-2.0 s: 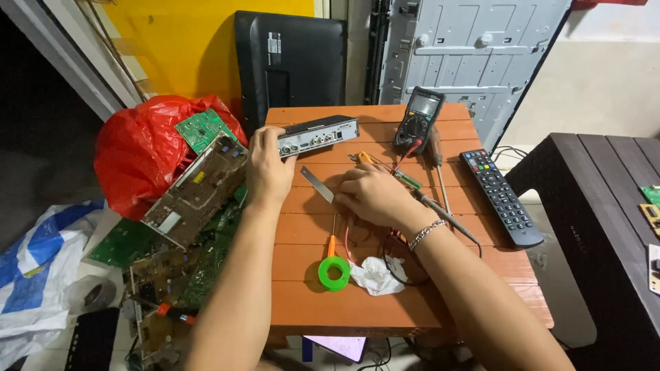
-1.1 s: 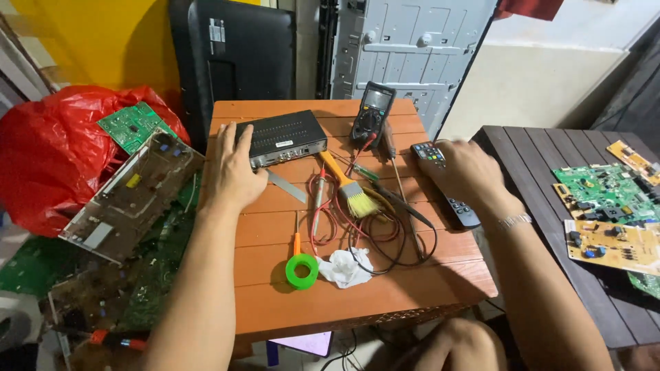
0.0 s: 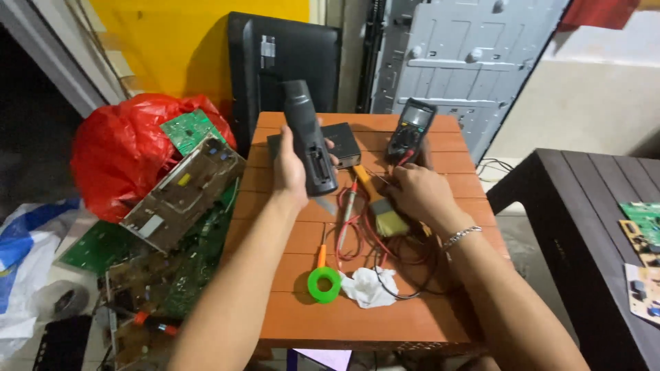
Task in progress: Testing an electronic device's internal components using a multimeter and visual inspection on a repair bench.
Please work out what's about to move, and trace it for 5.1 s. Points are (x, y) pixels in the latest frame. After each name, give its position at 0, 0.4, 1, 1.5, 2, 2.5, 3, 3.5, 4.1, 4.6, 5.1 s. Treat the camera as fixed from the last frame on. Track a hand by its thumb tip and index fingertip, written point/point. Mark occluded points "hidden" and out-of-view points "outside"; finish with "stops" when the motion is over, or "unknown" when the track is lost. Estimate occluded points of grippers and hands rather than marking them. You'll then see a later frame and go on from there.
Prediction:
black remote control: (309, 138) (309, 138) (317, 138) (319, 138) (313, 139) (314, 142) (310, 140) (326, 136) (300, 126) (305, 121) (301, 116)
small green-handled screwdriver: (390, 181) (391, 170) (358, 177) (358, 176) (352, 175) (349, 185) (351, 172) (357, 171) (361, 158) (365, 164) (366, 169)
left hand: (281, 120)/(319, 119) (287, 124)/(321, 123) (295, 127)/(330, 128) (295, 125)/(329, 125) (289, 128)/(323, 126) (292, 132)/(325, 131) (283, 128)/(320, 125) (313, 126)/(327, 136) (305, 128)/(312, 133) (315, 123)/(318, 129) (319, 126)/(320, 129)
right hand: (389, 191)/(399, 185) (393, 177)/(385, 159) (372, 189)/(359, 175) (370, 188)/(356, 176) (365, 191)/(353, 177) (356, 198)/(347, 183) (361, 190)/(357, 174) (342, 199)/(356, 170) (372, 175)/(363, 159) (378, 181)/(368, 167) (374, 179)/(361, 172)

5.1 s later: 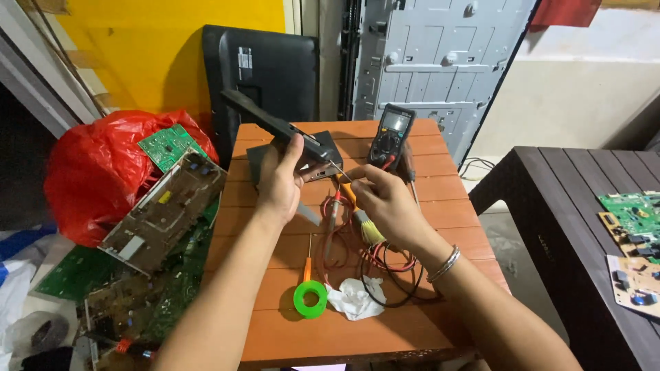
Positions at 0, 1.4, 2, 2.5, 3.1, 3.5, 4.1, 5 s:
black remote control: (275, 126) (272, 121) (302, 122) (325, 126) (347, 137) (327, 129) (344, 145) (347, 139)
small green-handled screwdriver: (348, 176) (344, 176) (343, 163) (354, 161) (365, 159) (378, 152) (367, 153) (367, 166)
left hand: (298, 134)/(299, 137) (310, 137)/(294, 134) (344, 165)/(306, 139) (359, 173)/(318, 136) (359, 183)/(334, 150) (351, 167)/(330, 157) (361, 181)/(347, 188) (350, 177)/(343, 153)
right hand: (357, 185)/(343, 179) (358, 186)/(358, 184) (359, 182)/(346, 162) (364, 180)/(353, 162) (372, 170)/(365, 165) (380, 164)/(376, 156) (355, 171)/(356, 159) (354, 173)/(355, 162)

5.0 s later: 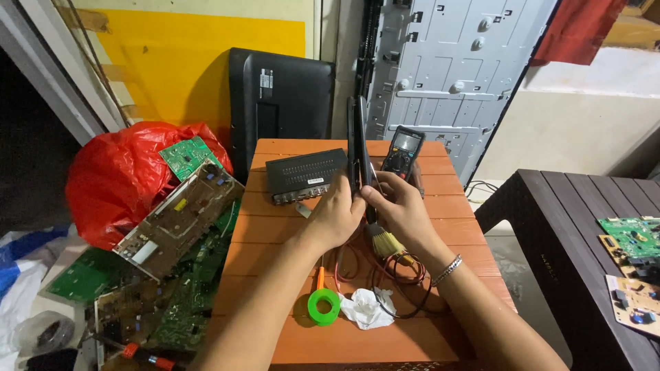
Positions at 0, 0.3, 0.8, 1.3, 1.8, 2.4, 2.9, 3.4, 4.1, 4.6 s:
black remote control: (360, 157) (361, 159) (344, 186) (328, 186) (333, 188) (318, 183) (315, 184) (312, 188) (292, 180) (280, 176)
black remote back cover: hidden hidden hidden hidden hidden (393, 157) (372, 180) (368, 194) (378, 202) (383, 203)
small green-handled screwdriver: (377, 182) (377, 185) (367, 188) (364, 189) (362, 190) (415, 159) (396, 174) (377, 185) (398, 200) (422, 209)
left hand: (362, 192)/(356, 169) (362, 194)/(352, 165) (327, 151)/(338, 149) (298, 158)/(323, 151) (306, 154)/(335, 153) (280, 147)/(313, 147) (282, 146)/(318, 149) (283, 148)/(313, 154) (281, 156)/(289, 158) (254, 155)/(264, 158)
right hand: (365, 188)/(366, 179) (367, 191)/(367, 185) (353, 214)/(361, 202) (338, 218)/(354, 204) (347, 212)/(354, 212) (410, 172)/(404, 184) (396, 185)/(394, 189) (386, 191)/(383, 186) (404, 203)/(401, 198) (329, 245)/(326, 238)

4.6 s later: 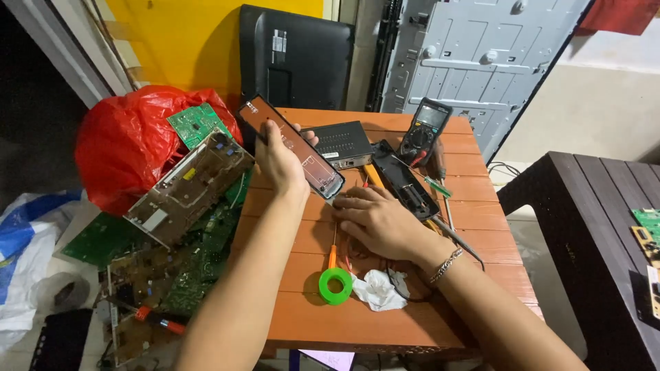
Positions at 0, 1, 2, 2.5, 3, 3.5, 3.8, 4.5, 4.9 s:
black remote control: (292, 147) (269, 140) (360, 145) (372, 212) (354, 190) (353, 189) (353, 191) (354, 198) (352, 199)
flat metal blade: (333, 203) (327, 210) (425, 128) (410, 126) (379, 138) (385, 145) (387, 144) (383, 146) (380, 147)
left hand: (265, 122)/(275, 127) (235, 122)/(250, 121) (396, 164)/(386, 131) (402, 187)/(401, 160) (367, 162)/(367, 153) (365, 162)/(363, 154) (363, 164)/(365, 153) (368, 169)/(363, 162) (364, 154)/(355, 167)
right hand: (341, 223)/(338, 215) (343, 217)/(350, 207) (413, 143)/(411, 150) (403, 143)/(401, 148) (388, 151)/(389, 147) (384, 154)/(380, 157) (388, 151)/(384, 155) (379, 168)/(388, 152) (376, 164)/(385, 161)

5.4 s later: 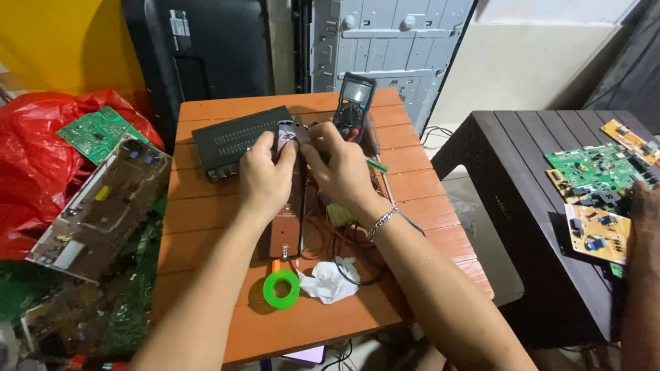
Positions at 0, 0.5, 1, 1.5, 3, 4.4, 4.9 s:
right hand: (304, 151)/(308, 138) (310, 147)/(315, 137) (312, 148)/(314, 138) (304, 156)/(306, 142) (304, 157)/(303, 144) (309, 139)/(304, 137) (310, 138)/(305, 137)

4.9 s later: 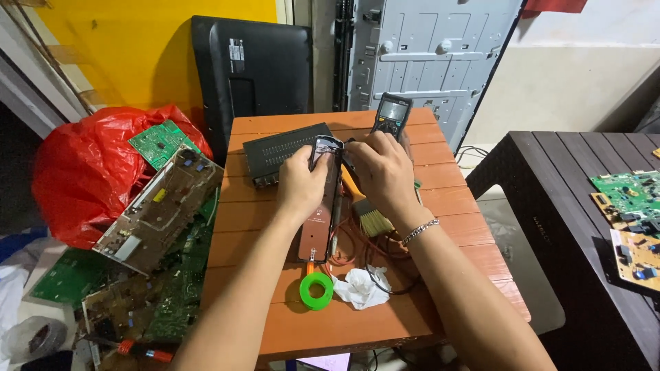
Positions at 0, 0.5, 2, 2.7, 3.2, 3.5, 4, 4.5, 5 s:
black remote control: (323, 201) (320, 201) (318, 201) (305, 183) (283, 164) (290, 165) (303, 168) (312, 163) (321, 163)
flat metal blade: (345, 145) (347, 144) (345, 143) (351, 144) (351, 140) (351, 139) (351, 135) (361, 140) (363, 142)
left hand: (329, 155)/(325, 166) (329, 158)/(325, 168) (324, 160)/(323, 167) (298, 146)/(295, 143) (284, 142)/(264, 128) unknown
right hand: (352, 150)/(347, 149) (351, 159)/(345, 155) (342, 164)/(344, 156) (353, 159)/(355, 148) (350, 166)/(352, 153) (345, 166)/(344, 144) (359, 149)/(359, 145) (365, 155)/(368, 148) (370, 154)/(371, 145)

